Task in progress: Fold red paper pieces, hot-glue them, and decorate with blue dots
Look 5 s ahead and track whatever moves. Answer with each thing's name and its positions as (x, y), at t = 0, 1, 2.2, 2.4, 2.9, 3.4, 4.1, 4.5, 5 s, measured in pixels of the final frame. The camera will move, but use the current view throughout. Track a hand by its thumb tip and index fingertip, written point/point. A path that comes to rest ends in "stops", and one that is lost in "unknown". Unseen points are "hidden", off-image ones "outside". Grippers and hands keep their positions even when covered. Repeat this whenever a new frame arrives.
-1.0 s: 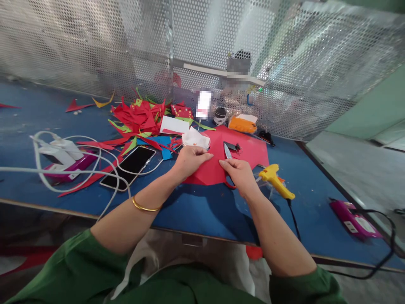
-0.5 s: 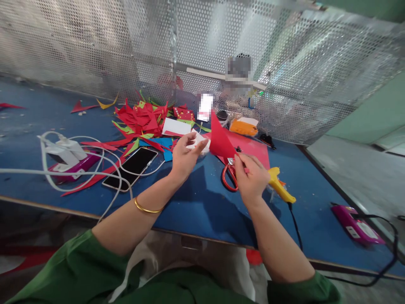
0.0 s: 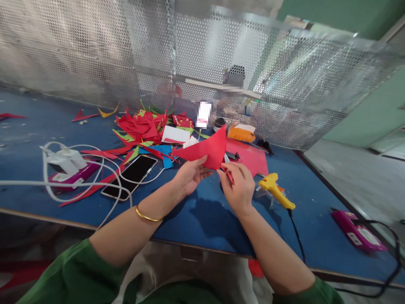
red paper piece: (208, 150) (224, 158) (212, 159) (211, 159) (210, 163) (215, 169) (217, 178) (214, 182) (213, 183)
left hand: (209, 157)/(210, 157) (209, 157)/(206, 156) (212, 159)/(210, 158) (209, 159)/(207, 157) (208, 162)/(208, 160) (213, 167)/(211, 167) (214, 161)/(214, 162) (215, 163)/(213, 165) (215, 163)/(212, 165)
right hand: (220, 171)/(220, 165) (234, 161)/(236, 166) (228, 164)/(230, 168) (231, 162)/(229, 165) (220, 171)/(220, 176) (220, 172)/(219, 170) (230, 163)/(229, 164) (236, 161)/(233, 167) (243, 157)/(237, 164)

